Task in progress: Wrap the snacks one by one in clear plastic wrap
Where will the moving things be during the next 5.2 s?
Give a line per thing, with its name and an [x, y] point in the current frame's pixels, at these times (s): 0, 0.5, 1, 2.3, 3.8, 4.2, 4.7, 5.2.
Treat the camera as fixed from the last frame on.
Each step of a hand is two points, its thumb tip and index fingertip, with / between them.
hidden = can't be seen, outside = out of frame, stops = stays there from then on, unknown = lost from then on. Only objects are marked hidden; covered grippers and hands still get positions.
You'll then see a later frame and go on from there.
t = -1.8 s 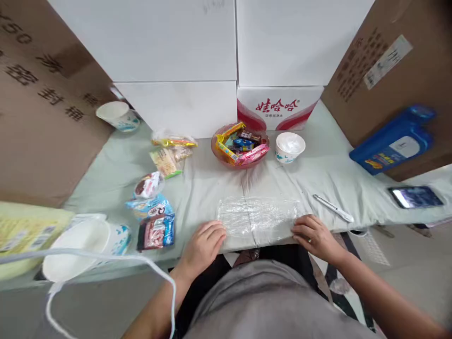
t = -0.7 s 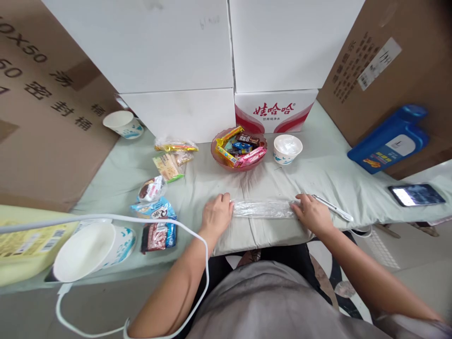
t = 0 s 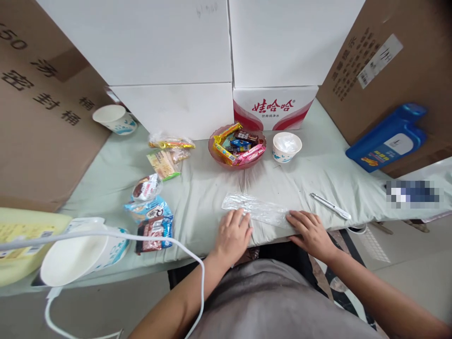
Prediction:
clear plastic wrap sheet: [260, 211] [261, 210] [249, 204] [252, 208] [248, 214] [252, 210] [255, 213] [253, 214]
left hand: [251, 228]/[251, 214] [263, 249]/[276, 238] [266, 252]/[270, 224] [246, 228]/[247, 233] [241, 228]/[244, 221] [245, 236]/[251, 231] [246, 214]/[249, 210] [247, 209]/[247, 204]
right hand: [289, 235]/[286, 217] [292, 226]/[286, 225] [249, 194]/[245, 193] [253, 186]/[258, 190] [249, 212]/[245, 199] [254, 243]/[251, 228] [263, 210]/[261, 211] [259, 214]/[252, 211]

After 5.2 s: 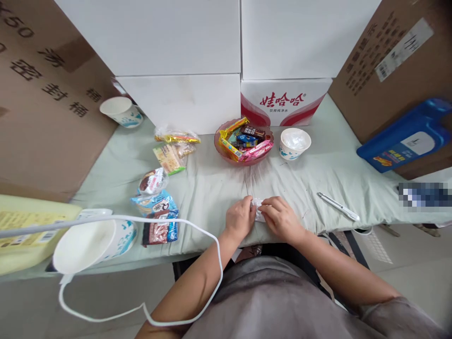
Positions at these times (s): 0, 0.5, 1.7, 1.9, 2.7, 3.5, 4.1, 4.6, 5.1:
clear plastic wrap sheet: [258, 211] [286, 171] hidden hidden hidden hidden hidden hidden hidden
brown and blue snack packet: [160, 231] [160, 231] [160, 231] [167, 227] [245, 211] [252, 209] [253, 214] [253, 195] [253, 195]
clear plastic wrap sheet: [162, 227] [162, 227] [170, 223] [171, 222] [246, 206] [252, 204] [255, 209] [250, 188] [248, 189]
white utility knife: [338, 206] [338, 206] [338, 206] [338, 206] [325, 196] [316, 202] [299, 213] stops
left hand: [252, 205]/[252, 200] [248, 207]/[252, 208] [178, 217]/[159, 208] [176, 226]/[150, 218] [252, 223]/[241, 223] [250, 216]/[250, 209] [254, 220]/[249, 213] [215, 201]/[213, 200] [244, 214]/[243, 196]
right hand: [265, 211]/[257, 208] [293, 177]/[284, 176] [270, 202]/[270, 202] [270, 202]/[268, 203] [321, 194]/[322, 187] [284, 195]/[277, 193] [264, 198]/[261, 199] [290, 188]/[290, 178] [264, 209]/[258, 210]

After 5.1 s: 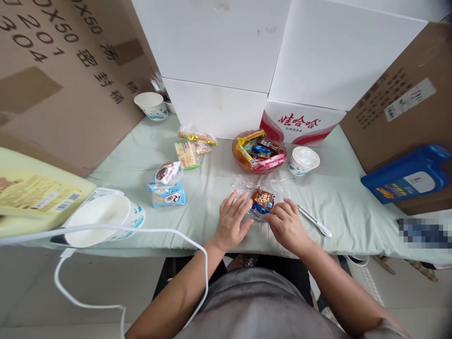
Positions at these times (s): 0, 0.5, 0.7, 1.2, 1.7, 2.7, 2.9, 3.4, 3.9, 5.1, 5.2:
brown and blue snack packet: [261, 203] [259, 201] [257, 202] [274, 198] [275, 142] [260, 151] stops
clear plastic wrap sheet: [260, 196] [252, 196] [259, 194] [261, 202] [266, 201] [255, 214] [260, 224] [247, 225] [249, 220] [252, 226] [251, 226]
left hand: [251, 219]/[253, 202] [253, 221]/[252, 224] [254, 227]/[253, 226] [252, 219]/[255, 217] [253, 220]/[254, 219] [233, 244]/[236, 249] [231, 230]/[229, 232] [214, 213]/[213, 214] [254, 236]/[253, 217] [218, 244]/[222, 245] [215, 238]/[220, 238]
right hand: [270, 218]/[264, 218] [258, 207]/[262, 193] [255, 208]/[256, 189] [279, 204]/[270, 192] [278, 143]/[271, 134] [296, 241]/[287, 239] [300, 225]/[296, 222] [283, 212]/[276, 204] [285, 208]/[282, 200] [287, 248]/[282, 242] [290, 246]/[285, 246]

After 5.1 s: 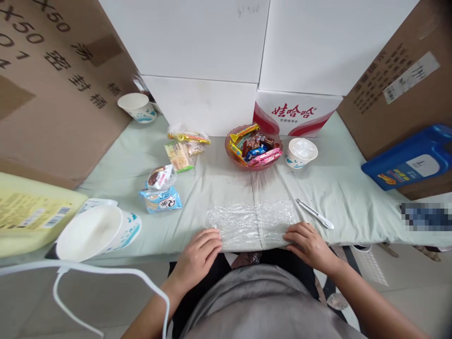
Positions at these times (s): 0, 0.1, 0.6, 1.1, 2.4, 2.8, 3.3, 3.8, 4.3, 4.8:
clear plastic wrap sheet: [252, 224] [251, 225] [253, 217] [253, 216] [254, 210] [252, 212] [265, 213] [262, 212] stops
left hand: [217, 246]/[223, 247] [215, 240]/[219, 239] [218, 212]/[218, 207] [246, 225]/[247, 211] [266, 252]/[268, 224] [262, 238]/[259, 208] [263, 247]/[269, 239] [256, 231]/[258, 221] [255, 229]/[258, 223] [250, 226]/[257, 227]
right hand: [289, 244]/[284, 238] [292, 242]/[287, 242] [288, 208]/[284, 209] [263, 229]/[262, 209] [272, 217]/[267, 210] [243, 202]/[237, 193] [257, 197]/[260, 196] [262, 196]/[265, 186] [259, 218]/[256, 206] [258, 249]/[258, 215]

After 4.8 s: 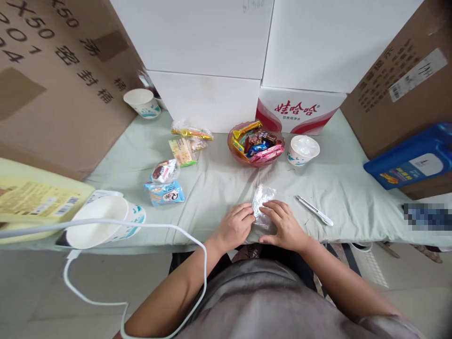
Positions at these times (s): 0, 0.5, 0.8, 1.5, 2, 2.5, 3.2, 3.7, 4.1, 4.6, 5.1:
clear plastic wrap sheet: [263, 205] [265, 209] [264, 206] [260, 199] [283, 177] hidden hidden hidden hidden hidden hidden
light blue snack packet: [165, 194] [165, 194] [165, 194] [165, 194] [165, 194] [165, 194] [207, 192] [239, 191] [260, 210] [256, 211] [255, 212]
clear plastic wrap sheet: [165, 189] [165, 189] [165, 189] [165, 189] [165, 189] [165, 189] [205, 187] [236, 185] [258, 205] [255, 207] [252, 211]
white utility knife: [314, 210] [314, 210] [314, 210] [314, 210] [314, 210] [314, 210] [303, 204] [305, 203] [302, 204] [280, 206] [319, 205]
left hand: [250, 220]/[257, 221] [258, 217]/[258, 196] [257, 210]/[261, 198] [257, 205]/[259, 201] [254, 213]/[255, 215] [256, 213]/[255, 214] [179, 191]/[180, 171] [242, 196]/[240, 188] [255, 223]/[261, 218] [250, 213]/[243, 194] [243, 211]/[245, 208]
right hand: [258, 243]/[258, 210] [273, 208]/[271, 206] [272, 203]/[272, 202] [266, 213]/[258, 202] [290, 178]/[281, 174] [290, 148]/[294, 155] [303, 209]/[305, 199] [303, 209]/[304, 199] [302, 208]/[297, 199] [282, 209]/[277, 202] [255, 220]/[256, 198]

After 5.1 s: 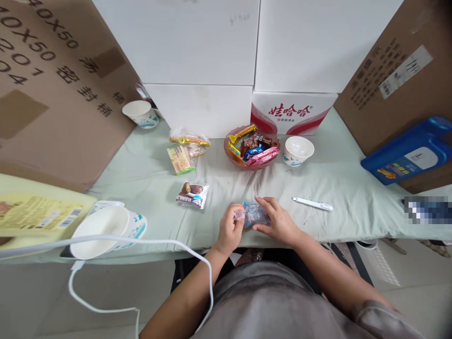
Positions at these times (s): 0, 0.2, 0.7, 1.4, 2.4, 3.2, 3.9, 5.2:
light blue snack packet: [254, 215] [257, 211] [253, 204] [254, 209] [259, 137] [263, 137] stops
clear plastic wrap sheet: [251, 214] [252, 211] [249, 204] [243, 216] [254, 213] [256, 216] [258, 214] [258, 209]
left hand: [242, 214]/[244, 211] [232, 211]/[233, 208] [247, 227]/[252, 223] [247, 229]/[246, 222] [249, 229]/[245, 209] [253, 244]/[247, 219] [227, 220]/[227, 217] [258, 218]/[260, 201]
right hand: [254, 223]/[254, 200] [279, 200]/[275, 199] [283, 207]/[280, 197] [274, 227]/[269, 222] [275, 141]/[265, 134] [286, 260]/[277, 223] [292, 215]/[288, 215] [264, 222]/[262, 202]

